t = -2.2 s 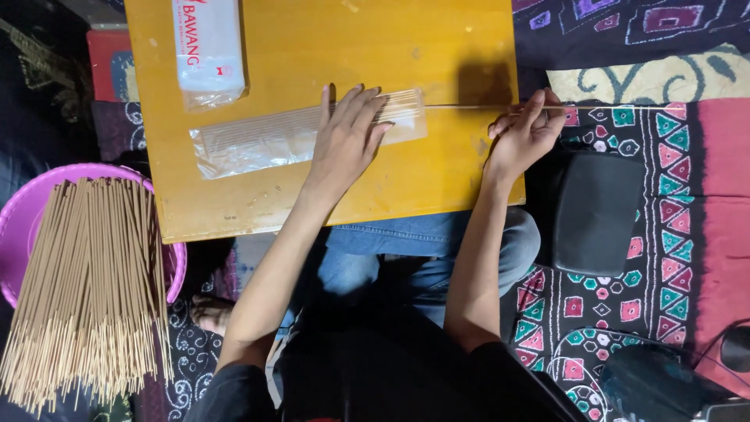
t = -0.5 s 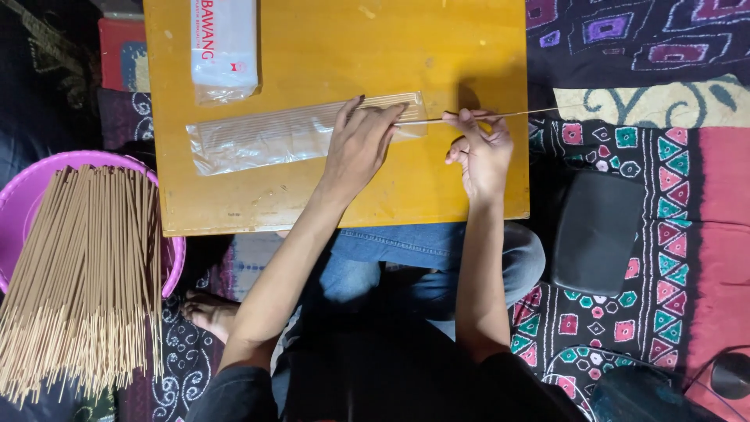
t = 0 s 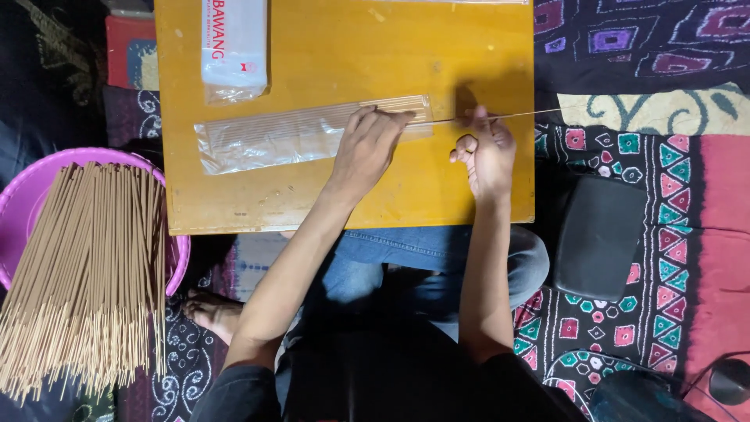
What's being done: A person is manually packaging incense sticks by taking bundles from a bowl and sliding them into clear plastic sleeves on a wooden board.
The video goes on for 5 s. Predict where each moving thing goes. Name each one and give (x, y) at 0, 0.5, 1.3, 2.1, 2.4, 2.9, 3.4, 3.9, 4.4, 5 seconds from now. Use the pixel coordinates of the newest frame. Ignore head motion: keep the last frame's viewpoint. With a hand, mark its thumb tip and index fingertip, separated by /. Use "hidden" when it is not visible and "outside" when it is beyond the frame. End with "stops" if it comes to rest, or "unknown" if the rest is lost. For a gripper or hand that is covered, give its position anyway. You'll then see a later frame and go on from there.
clear plastic sleeve of incense sticks: (314, 132) (314, 132) (314, 132) (314, 132) (314, 132) (314, 132) (314, 132) (314, 132) (322, 131) (335, 132)
thin tan incense stick: (451, 120) (445, 118) (380, 124) (365, 129) (350, 130) (346, 129) (328, 133) hidden hidden hidden
left hand: (401, 123)/(411, 115) (411, 135)/(417, 135) (414, 142)/(418, 143) (385, 146)/(381, 142) (387, 149)/(378, 144) (386, 150)/(379, 146) (387, 152)/(380, 147) (379, 152)/(376, 146) (341, 148)/(328, 121) (318, 150)/(313, 141)
right hand: (486, 111)/(473, 117) (486, 111)/(496, 113) (477, 113)/(535, 104) (481, 117)/(477, 113) (460, 122)/(461, 113) (458, 124)/(465, 110) (432, 137)/(441, 121) (429, 135)/(443, 115) (350, 148)/(347, 122) (352, 149)/(346, 138)

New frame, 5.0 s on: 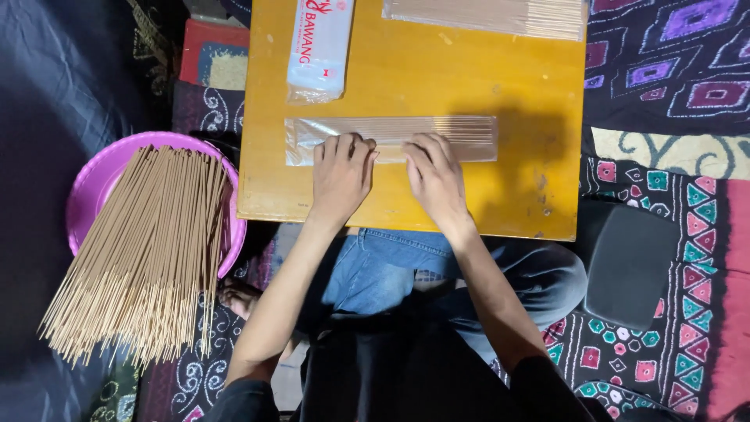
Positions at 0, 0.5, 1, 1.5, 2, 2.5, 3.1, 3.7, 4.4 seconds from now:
clear plastic sleeve of incense sticks: (391, 140) (393, 139) (394, 140) (394, 138) (393, 138) (393, 139) (393, 139) (396, 151) (402, 153)
left hand: (376, 154)/(372, 145) (373, 148)/(371, 142) (369, 156)/(371, 123) (368, 156)/(371, 122) (370, 151)/(364, 120) (369, 147)/(359, 116) (364, 143)/(357, 116) (366, 160)/(355, 124) (367, 161)/(333, 117)
right hand: (406, 156)/(403, 146) (397, 157)/(389, 153) (392, 155)/(394, 141) (380, 147)/(386, 121) (384, 147)/(385, 119) (383, 149)/(383, 120) (381, 145)/(381, 116) (401, 156)/(397, 127) (408, 157)/(406, 131)

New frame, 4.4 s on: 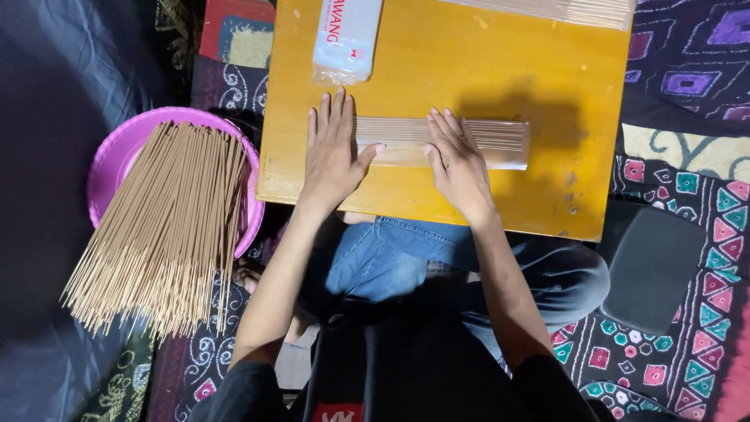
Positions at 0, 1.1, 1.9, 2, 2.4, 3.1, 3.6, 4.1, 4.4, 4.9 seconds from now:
left hand: (384, 147)/(350, 99) (342, 145)/(323, 105) (350, 151)/(355, 147) (350, 151)/(355, 147) (363, 147)/(367, 139) (366, 153)/(369, 120) (380, 150)/(381, 115) (381, 147)/(381, 114) (387, 139)/(385, 107) (426, 135)/(425, 103)
right hand: (427, 145)/(427, 117) (420, 146)/(429, 117) (389, 147)/(374, 146) (388, 147)/(374, 146) (388, 148)/(374, 148) (383, 148)/(391, 118) (392, 148)/(392, 119) (442, 140)/(439, 116) stops

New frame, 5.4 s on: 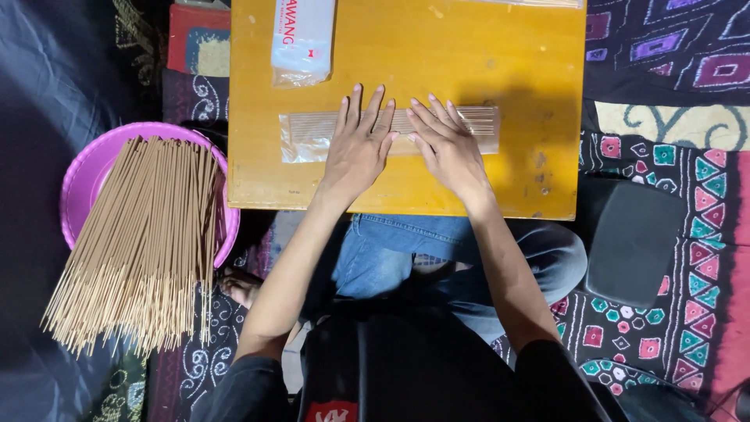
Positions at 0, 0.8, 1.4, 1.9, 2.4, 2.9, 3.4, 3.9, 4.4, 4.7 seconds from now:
left hand: (396, 133)/(394, 102) (394, 134)/(393, 104) (395, 135)/(392, 104) (398, 139)/(390, 103) (399, 139)/(385, 104) (396, 136)/(389, 106) (378, 135)/(358, 100) (361, 129)/(343, 95) (361, 133)/(336, 94) (361, 138)/(346, 98)
right hand: (412, 137)/(406, 111) (414, 135)/(408, 113) (418, 133)/(414, 112) (421, 136)/(425, 106) (448, 132)/(433, 103) (416, 139)/(414, 111) (394, 138)/(400, 104) (401, 137)/(403, 105) (394, 144)/(401, 105) (384, 153)/(382, 127)

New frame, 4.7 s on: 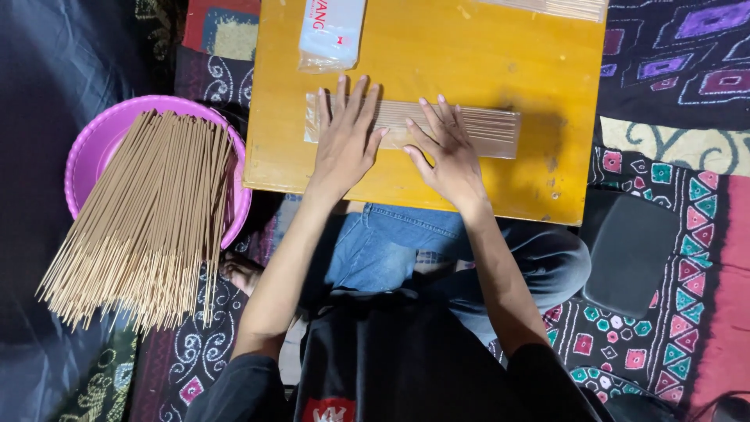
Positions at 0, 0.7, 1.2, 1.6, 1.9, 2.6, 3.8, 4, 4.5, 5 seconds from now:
left hand: (387, 130)/(376, 88) (388, 138)/(388, 137) (363, 133)/(360, 132) (351, 131)/(347, 130) (385, 150)/(378, 128) (385, 151)/(382, 130) (377, 143)/(369, 136) (363, 140)/(349, 148) (277, 164)/(257, 128) (199, 231)/(178, 230)
right hand: (406, 147)/(407, 121) (404, 148)/(401, 129) (423, 134)/(425, 133) (425, 135)/(429, 120) (406, 148)/(406, 122) (402, 153)/(397, 132) (396, 141)/(403, 138) (379, 138)/(395, 158) (294, 148)/(280, 150) (202, 182)/(189, 179)

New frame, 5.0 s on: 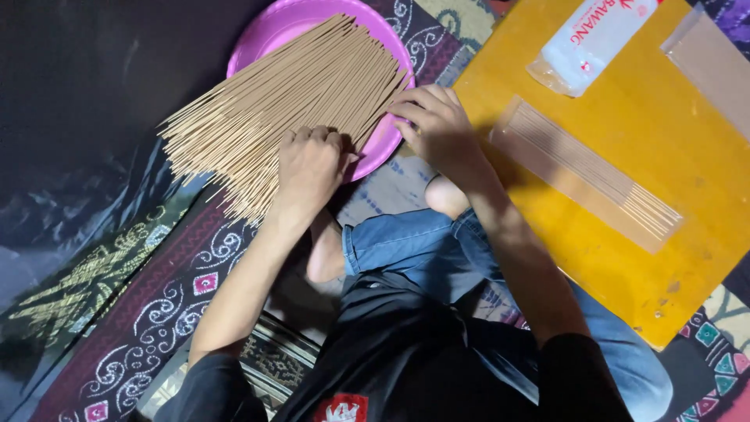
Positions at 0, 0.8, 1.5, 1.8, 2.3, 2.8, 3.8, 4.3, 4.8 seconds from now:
thin tan incense stick: hidden (345, 138) (506, 135) (719, 159) outside outside outside outside outside
left hand: (350, 158)/(334, 147) (345, 139)/(338, 137) (430, 120)/(442, 88) (520, 129)/(539, 110) (657, 186)/(681, 174) (642, 195)/(635, 191) (686, 205)/(691, 198) (695, 208)/(716, 202) (701, 215)/(717, 205)
right hand: (396, 121)/(391, 113) (364, 107)/(354, 104) (458, 114)/(460, 106) (563, 143)/(570, 138) (715, 206)/(712, 202) outside/(748, 244) outside outside outside

